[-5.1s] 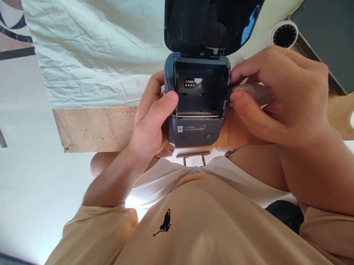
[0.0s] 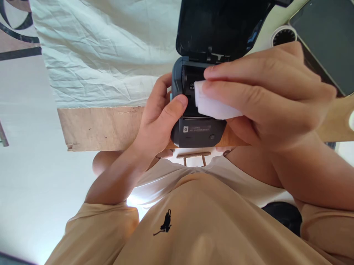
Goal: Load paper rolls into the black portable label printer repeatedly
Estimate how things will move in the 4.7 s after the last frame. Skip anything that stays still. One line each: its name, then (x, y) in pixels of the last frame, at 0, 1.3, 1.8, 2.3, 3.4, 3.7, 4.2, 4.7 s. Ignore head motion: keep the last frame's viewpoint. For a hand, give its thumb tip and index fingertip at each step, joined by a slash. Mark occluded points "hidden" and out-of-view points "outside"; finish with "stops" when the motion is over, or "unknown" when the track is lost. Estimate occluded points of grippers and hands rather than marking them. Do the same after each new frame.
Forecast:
white paper roll: (217, 102) (227, 98) (224, 98) (219, 99) (216, 97) (220, 87) (221, 88) (215, 95)
right hand: (227, 102)/(197, 91) (225, 104)/(205, 90) (224, 104)/(217, 98) (230, 102)/(216, 103) (217, 111)/(212, 105) (228, 93)/(224, 98) (225, 94)/(222, 99) (224, 95)/(216, 107)

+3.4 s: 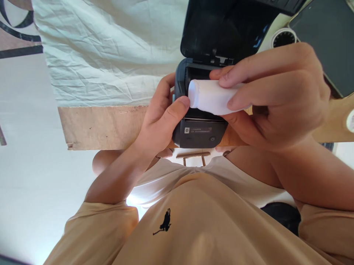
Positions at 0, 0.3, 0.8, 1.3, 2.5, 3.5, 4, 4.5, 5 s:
white paper roll: (217, 96) (221, 86) (222, 88) (216, 94) (219, 89) (236, 89) (219, 92) (216, 96) (216, 93)
left hand: (205, 89)/(188, 84) (200, 99)/(190, 79) (194, 100)/(191, 83) (217, 101)/(189, 85) (222, 95)/(193, 86) (196, 64)/(199, 42) (209, 97)/(193, 86) (200, 103)/(198, 88) (198, 96)/(196, 87)
right hand: (218, 110)/(213, 104) (229, 93)/(225, 98) (226, 94)/(223, 99) (224, 95)/(217, 106) (223, 95)/(212, 93) (260, 122)/(220, 81) (220, 101)/(195, 85) (220, 107)/(193, 88) (222, 105)/(222, 104)

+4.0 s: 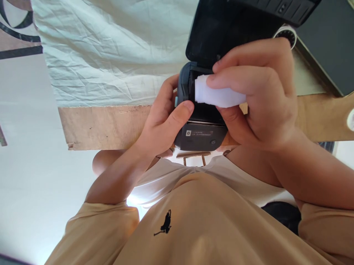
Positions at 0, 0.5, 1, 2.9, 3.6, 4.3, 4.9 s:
white paper roll: (219, 91) (216, 96) (216, 92) (208, 130) (205, 131) stops
left hand: (210, 96)/(193, 86) (200, 102)/(198, 88) (199, 95)/(196, 86) (204, 128)/(185, 57) (192, 114)/(180, 58) (187, 116)/(182, 62) (187, 125)/(181, 61)
right hand: (220, 100)/(195, 84) (220, 106)/(193, 87) (222, 105)/(222, 103) (215, 105)/(210, 81) (205, 120)/(205, 81) (207, 117)/(206, 80) (209, 114)/(206, 82)

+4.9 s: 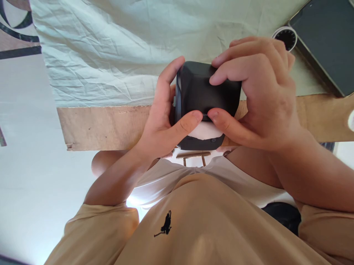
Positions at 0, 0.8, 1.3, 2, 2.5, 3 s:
black portable label printer: (205, 102) (201, 90) stops
white paper roll: (205, 131) (201, 124) (202, 126) (202, 125) stops
right hand: (209, 114)/(206, 82) (211, 111)/(218, 42) (206, 123)/(213, 42) (209, 125)/(217, 43) (211, 117)/(218, 45) (207, 113)/(217, 45)

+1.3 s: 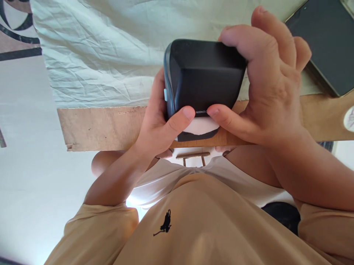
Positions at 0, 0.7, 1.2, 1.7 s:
right hand: (204, 123)/(209, 44) (206, 125)/(214, 45) (208, 117)/(215, 47) (205, 113)/(214, 47)

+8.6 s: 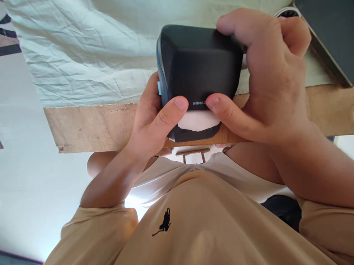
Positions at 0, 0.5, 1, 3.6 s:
right hand: (210, 110)/(208, 33) (208, 110)/(205, 34) (212, 98)/(202, 34) (211, 88)/(196, 28)

